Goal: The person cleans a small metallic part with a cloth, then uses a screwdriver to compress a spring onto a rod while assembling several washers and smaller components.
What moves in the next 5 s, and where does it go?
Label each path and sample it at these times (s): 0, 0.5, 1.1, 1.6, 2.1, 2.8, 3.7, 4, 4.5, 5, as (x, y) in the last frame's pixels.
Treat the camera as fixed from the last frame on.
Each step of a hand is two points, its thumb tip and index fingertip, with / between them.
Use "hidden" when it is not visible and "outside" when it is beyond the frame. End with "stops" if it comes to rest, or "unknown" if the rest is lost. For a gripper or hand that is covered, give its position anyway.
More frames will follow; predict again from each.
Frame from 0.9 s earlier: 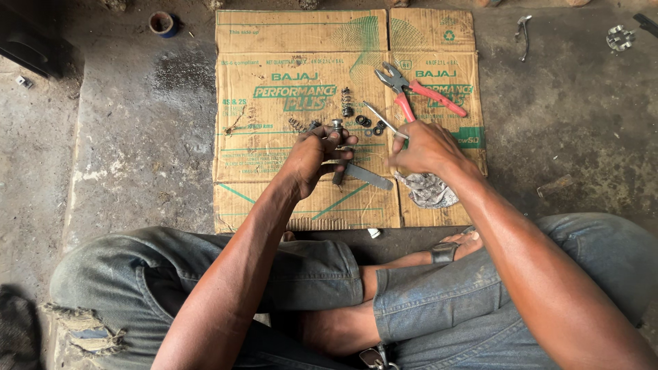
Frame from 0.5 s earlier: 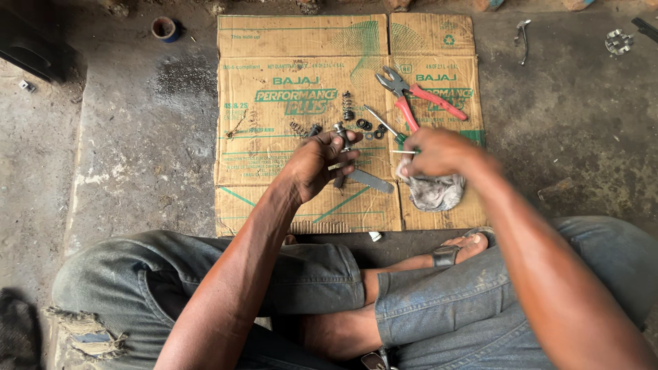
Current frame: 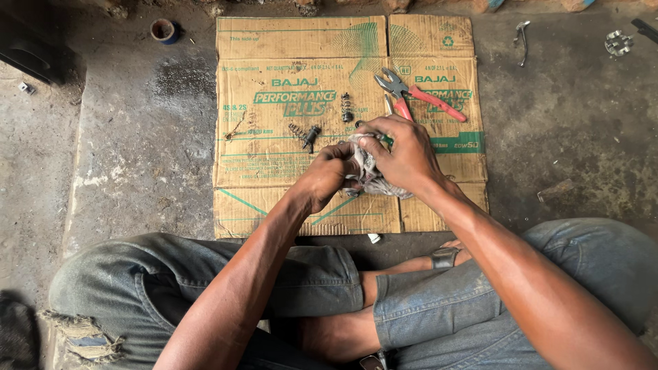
small metal piston rod: (356, 150) (358, 142) (359, 154) (354, 153) (357, 150) (359, 151) (357, 170) (363, 153) (357, 169) (356, 159)
dirty grey-white cloth: (374, 173) (379, 178) (375, 181) (368, 181) (374, 182) (380, 181) (376, 195) (374, 189) (381, 187) (373, 187)
thin metal pick: (366, 135) hidden hidden (356, 147) hidden hidden hidden hidden hidden hidden
left hand: (357, 164)/(364, 157) (355, 147)/(363, 153) (361, 152)/(361, 166) (361, 154)/(361, 165) (354, 167)/(356, 161) (365, 163)/(363, 169) (359, 169)/(364, 180) (358, 151)/(365, 166) (356, 164)/(361, 179) (362, 165)/(368, 165)
right hand: (362, 141)/(361, 132) (366, 145)/(367, 136) (363, 147)/(363, 140) (369, 152)/(357, 141) (367, 143)/(362, 135) (363, 150)/(366, 132) (367, 167)/(352, 146) (367, 152)/(364, 139) (365, 162)/(362, 152) (364, 166)/(362, 153)

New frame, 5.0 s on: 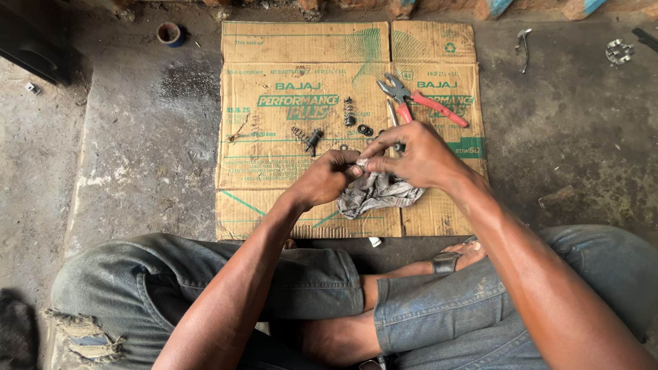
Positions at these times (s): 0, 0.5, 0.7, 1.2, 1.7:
small metal piston rod: (361, 164) (362, 163) (348, 154) (313, 131) (323, 152)
dirty grey-white cloth: (377, 192) (374, 196) (371, 196) (436, 190) (437, 201)
thin metal pick: hidden hidden hidden (452, 139) (412, 163)
left hand: (367, 170)/(372, 170) (364, 170)/(376, 167) (362, 168)/(367, 165) (326, 143)/(324, 136) (349, 155)/(331, 160)
right hand: (369, 172)/(367, 158) (366, 151)/(369, 149) (366, 143)/(377, 139) (448, 163)/(457, 152) (439, 186)/(429, 178)

